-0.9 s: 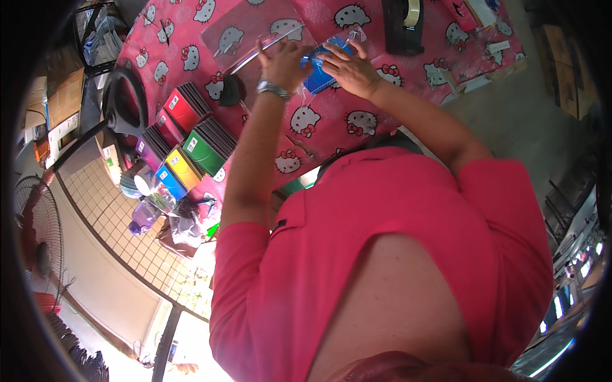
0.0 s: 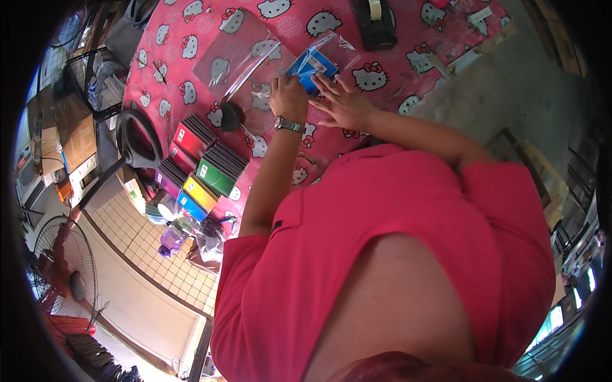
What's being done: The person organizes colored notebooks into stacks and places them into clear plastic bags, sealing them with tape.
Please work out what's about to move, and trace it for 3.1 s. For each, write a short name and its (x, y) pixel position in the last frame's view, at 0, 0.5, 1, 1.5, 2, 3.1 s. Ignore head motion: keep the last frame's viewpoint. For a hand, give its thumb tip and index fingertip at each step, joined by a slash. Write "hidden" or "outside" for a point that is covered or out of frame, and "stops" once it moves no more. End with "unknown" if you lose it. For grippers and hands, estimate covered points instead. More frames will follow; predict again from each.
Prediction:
blue notebook stack in clear plastic bag: (312, 71) (308, 75) (308, 74) (306, 77) (311, 81) (325, 110)
left hand: (297, 82)/(294, 78) (298, 86)/(294, 75) (304, 94)/(296, 76) (313, 98)/(304, 82) (295, 77)/(287, 81) (307, 121)/(311, 96)
right hand: (322, 118)/(312, 97) (377, 32)/(384, 26) (362, 71)/(363, 73) (313, 77)/(319, 66) (318, 90)/(319, 96) (340, 106)/(308, 86)

